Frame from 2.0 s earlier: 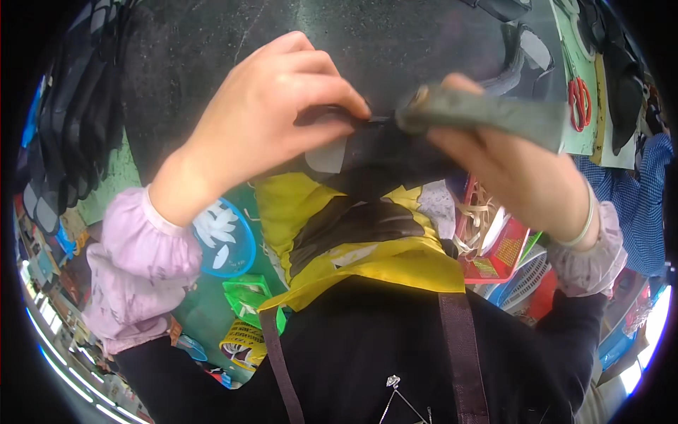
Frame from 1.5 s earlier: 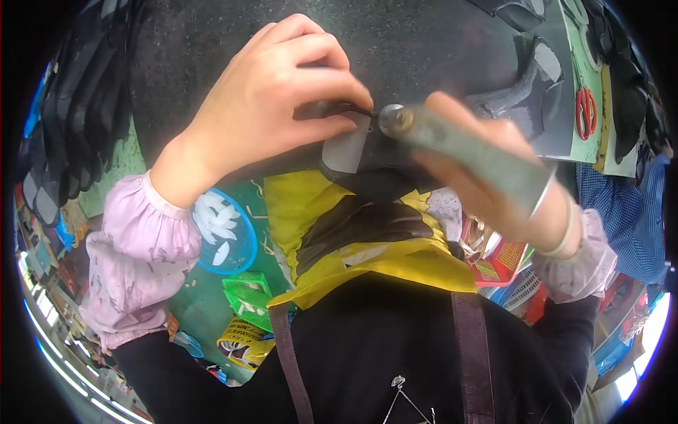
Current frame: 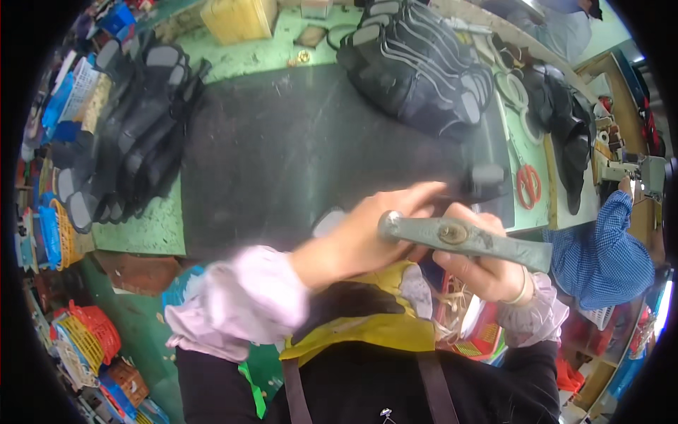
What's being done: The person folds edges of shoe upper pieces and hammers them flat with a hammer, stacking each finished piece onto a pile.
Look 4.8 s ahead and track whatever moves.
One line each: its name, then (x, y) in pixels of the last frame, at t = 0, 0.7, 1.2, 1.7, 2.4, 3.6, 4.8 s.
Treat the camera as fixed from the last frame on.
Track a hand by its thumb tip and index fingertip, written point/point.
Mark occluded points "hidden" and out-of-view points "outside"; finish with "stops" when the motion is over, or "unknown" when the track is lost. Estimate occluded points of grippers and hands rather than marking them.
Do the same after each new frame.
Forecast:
metal hammer with wooden handle: (458, 235) (501, 136) (491, 92) (504, 104) (480, 88) (476, 89) (456, 216)
black shoe upper with grey tabs: (413, 217) (126, 112) (115, 105) stops
black shoe upper with grey tabs: (408, 104) (408, 104) (400, 84) (449, 101) (367, 67) (253, 55) (333, 218)
left hand: (418, 229)/(430, 191) (147, 111)/(134, 91) (454, 115)/(451, 91) (452, 98)/(438, 93) (292, 10)/(298, 34) (156, 34)/(158, 54) (374, 214)/(386, 197)
right hand: (434, 251)/(425, 232) (491, 131)/(479, 125) (487, 92)/(481, 85) (484, 89)/(475, 89) (464, 95)/(469, 98) (461, 98)/(469, 106) (437, 230)/(441, 218)

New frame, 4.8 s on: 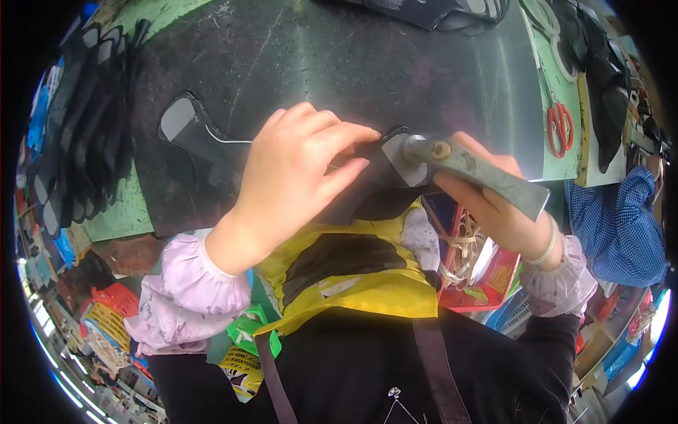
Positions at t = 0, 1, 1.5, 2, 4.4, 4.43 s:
metal hammer with wooden handle: (466, 166) (421, 127) (374, 190) (478, 137) (438, 160) (448, 159)
black shoe upper with grey tabs: (291, 175) (287, 194) (294, 201) (361, 189) (386, 188) (391, 190)
left hand: (354, 160)/(368, 137) (305, 173)/(309, 162) (291, 176)/(293, 166) (345, 160)/(351, 145) (339, 170)/(346, 155) (334, 172)/(341, 156)
right hand: (439, 185)/(445, 167) (406, 165)/(387, 140) (379, 194)/(360, 172) (456, 170)/(445, 136) (433, 176)/(416, 135) (435, 178)/(420, 137)

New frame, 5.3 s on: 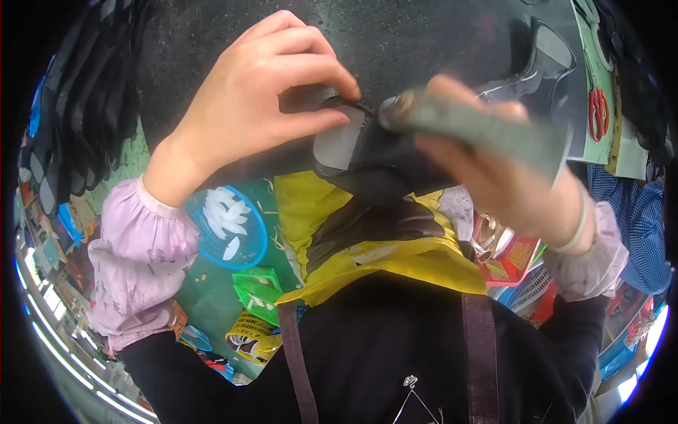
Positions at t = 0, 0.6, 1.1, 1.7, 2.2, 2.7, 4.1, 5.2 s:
metal hammer with wooden handle: (456, 122) (430, 118) (418, 96) (641, 110) (600, 22) outside outside outside
black shoe upper with grey tabs: (450, 148) (439, 145) (455, 132) outside hidden (50, 104) stops
left hand: (323, 115)/(338, 95) (318, 122)/(336, 110) (316, 120)/(323, 109) outside unknown
right hand: (436, 137)/(413, 109) (410, 130)/(396, 97) (401, 114)/(386, 83) (612, 97)/(603, 67) (573, 4)/outside outside outside outside

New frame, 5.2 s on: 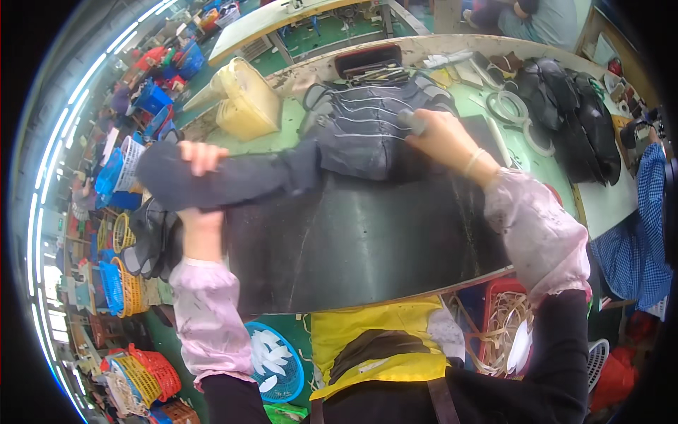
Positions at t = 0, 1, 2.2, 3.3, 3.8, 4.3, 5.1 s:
metal hammer with wooden handle: (414, 122) (337, 108) (418, 214) (408, 266) (412, 235) (454, 234) (404, 270)
black shoe upper with grey tabs: (244, 178) (169, 224) (341, 294) (336, 297) (352, 292) (378, 292) (374, 294)
left hand: (174, 152)/(185, 161) (123, 214)/(134, 225) (379, 271)/(389, 256) (347, 284)/(349, 275) (362, 277)/(356, 272) (364, 279)/(370, 273) (337, 286)/(338, 281)
right hand: (411, 134)/(420, 127) (334, 116)/(340, 115) (413, 232)/(403, 218) (402, 276)/(380, 261) (400, 257)/(388, 244) (432, 260)/(422, 238) (390, 280)/(376, 271)

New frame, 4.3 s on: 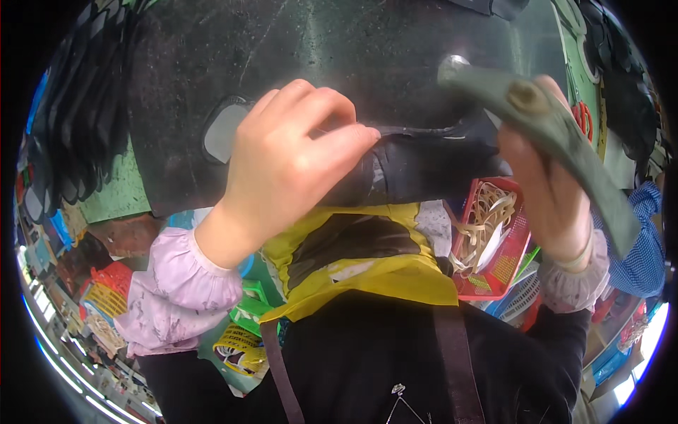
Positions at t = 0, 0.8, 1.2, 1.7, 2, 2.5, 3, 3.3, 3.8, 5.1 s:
metal hammer with wooden handle: (535, 117) (434, 144) (384, 164) (484, 138) (459, 126) (419, 172) (392, 186) (384, 161) (452, 84) outside
black shoe upper with grey tabs: (373, 170) (374, 171) (373, 171) (427, 164) (422, 167) (419, 171) (418, 170) (417, 169) (404, 152) hidden
left hand: (346, 144)/(363, 135) (300, 153)/(302, 147) (282, 156)/(287, 142) (366, 150)/(372, 136) (329, 160)/(342, 143) (299, 158)/(309, 142) (290, 153)/(297, 138) (284, 162)/(289, 147) (424, 200)/(455, 169) outside
right hand: (483, 139)/(476, 99) (401, 154)/(380, 135) (382, 158)/(349, 133) (458, 152)/(446, 119) (432, 154)/(413, 126) (406, 175)/(380, 150) (382, 183)/(356, 159) (373, 165)/(357, 147) (404, 117)/(397, 77) outside

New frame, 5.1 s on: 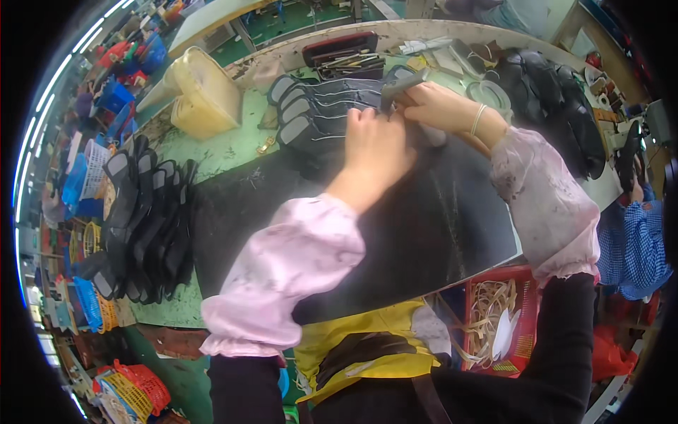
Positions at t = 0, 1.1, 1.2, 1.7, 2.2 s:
metal hammer with wooden handle: (406, 87) (407, 108) (406, 111) (456, 136) (451, 257)
black shoe upper with grey tabs: (355, 154) (202, 173) (185, 192) (301, 299) (323, 291)
left hand: (406, 150)/(393, 131) (140, 154)/(140, 180) (125, 167)/(127, 195) (368, 294)/(367, 283) (374, 279)/(378, 269)
right hand: (399, 109)/(396, 105) (405, 126)/(396, 118) (400, 127)/(393, 118) (426, 156)/(422, 145) (434, 273)/(429, 261)

